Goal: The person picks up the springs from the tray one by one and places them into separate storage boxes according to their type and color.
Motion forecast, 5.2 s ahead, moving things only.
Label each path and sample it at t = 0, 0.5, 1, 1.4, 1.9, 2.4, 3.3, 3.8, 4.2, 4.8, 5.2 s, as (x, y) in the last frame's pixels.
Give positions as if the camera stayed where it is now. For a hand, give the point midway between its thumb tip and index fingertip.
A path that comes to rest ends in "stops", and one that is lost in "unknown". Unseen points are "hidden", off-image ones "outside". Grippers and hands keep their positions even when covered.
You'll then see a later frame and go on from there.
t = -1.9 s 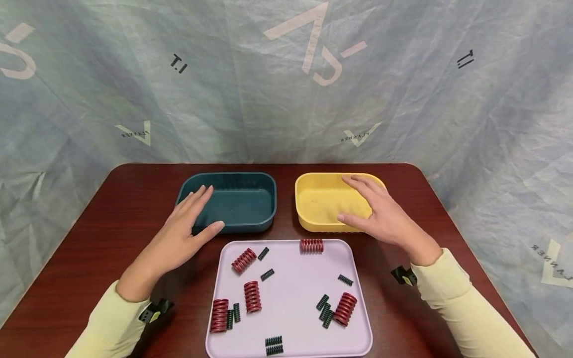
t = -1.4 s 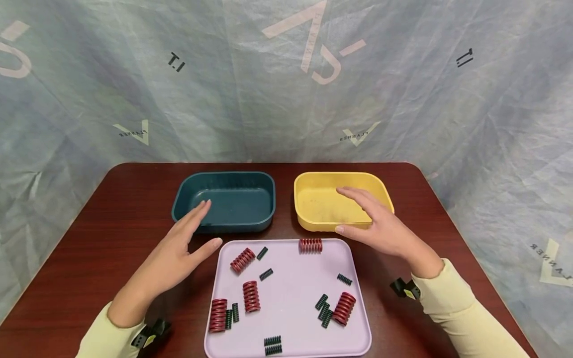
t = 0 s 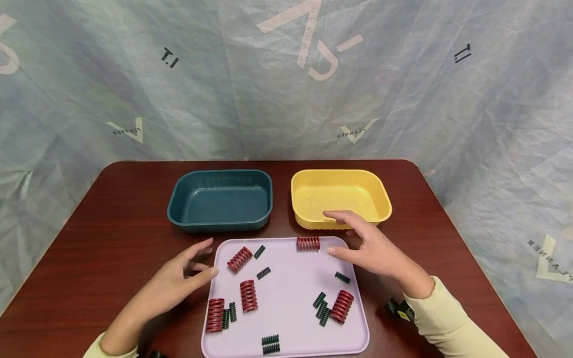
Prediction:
large red spring: (308, 243) (308, 243) (308, 243) (308, 243) (308, 243) (309, 245) (306, 252) (311, 249) (316, 232) (325, 192) (327, 180)
left hand: (215, 254) (219, 264) (217, 269) stops
right hand: (327, 233) (322, 240) (320, 244) (315, 247) (311, 248) (308, 249) (305, 251) (311, 245) (318, 228) (328, 188) (328, 174)

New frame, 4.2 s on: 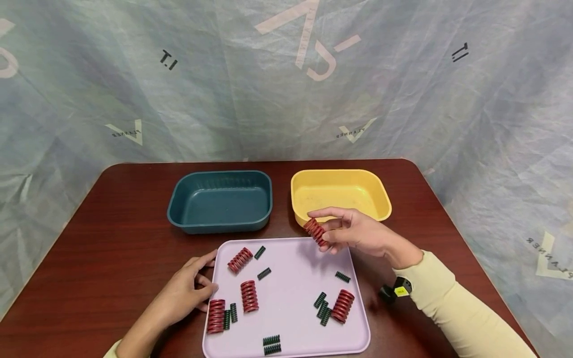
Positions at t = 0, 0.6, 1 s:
large red spring: (316, 232) (325, 192) (326, 180)
right hand: (318, 228) (327, 188) (328, 174)

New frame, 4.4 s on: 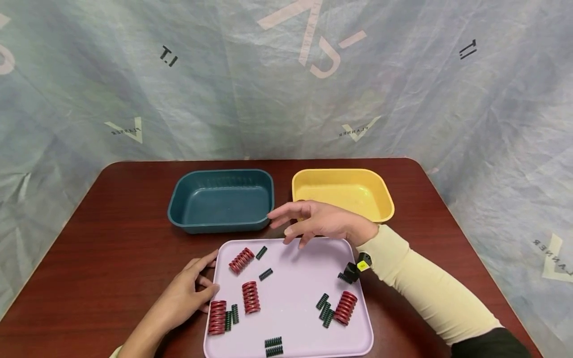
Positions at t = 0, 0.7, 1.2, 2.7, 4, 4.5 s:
large red spring: (242, 261) (242, 261) (242, 261) (241, 269) (297, 200) (312, 184)
right hand: (278, 226) (256, 242) (250, 244) (239, 265) (296, 196) (312, 180)

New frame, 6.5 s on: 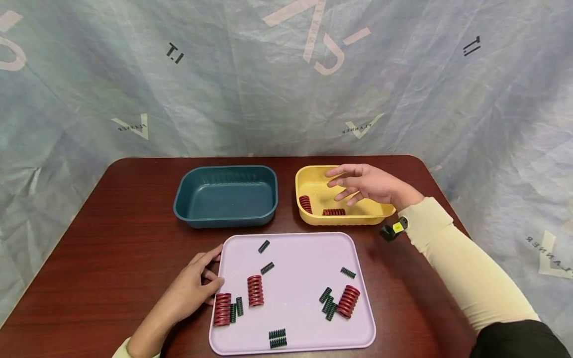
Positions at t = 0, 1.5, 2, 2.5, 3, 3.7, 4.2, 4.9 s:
right hand: (333, 179) (362, 235) (360, 248) (358, 257) (357, 259) (357, 262) (358, 266) (359, 267)

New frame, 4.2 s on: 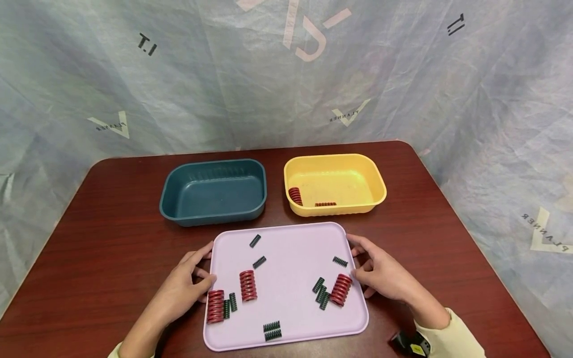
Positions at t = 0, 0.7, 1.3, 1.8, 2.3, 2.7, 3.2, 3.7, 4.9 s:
small dark green spring: (255, 241) (255, 241) (255, 241) (255, 241) (255, 241) (260, 245) (252, 239) (240, 224) (213, 187)
left hand: (215, 261) (213, 254) (240, 244) (251, 240) (259, 239) (259, 244) (252, 237) (244, 222) (214, 181)

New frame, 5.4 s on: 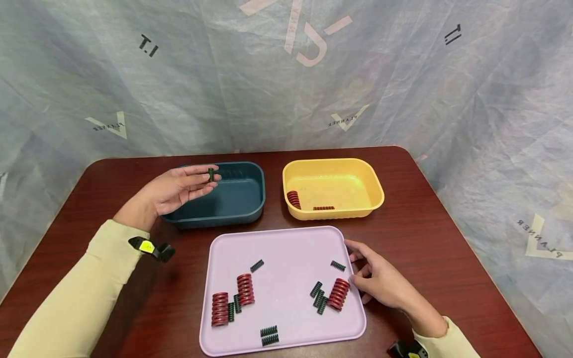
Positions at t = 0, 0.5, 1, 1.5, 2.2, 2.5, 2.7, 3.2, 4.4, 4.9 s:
small dark green spring: (211, 175) (216, 172) (221, 177) (223, 186) (230, 189) stops
small dark green spring: (257, 266) (257, 266) (257, 266) (257, 266) (257, 266) (257, 266) (257, 266) (257, 266) (259, 267) (259, 250)
left hand: (213, 172) (216, 169) (220, 173) (223, 180) (223, 177) (233, 183) (245, 199) (262, 239) (265, 255) (267, 253)

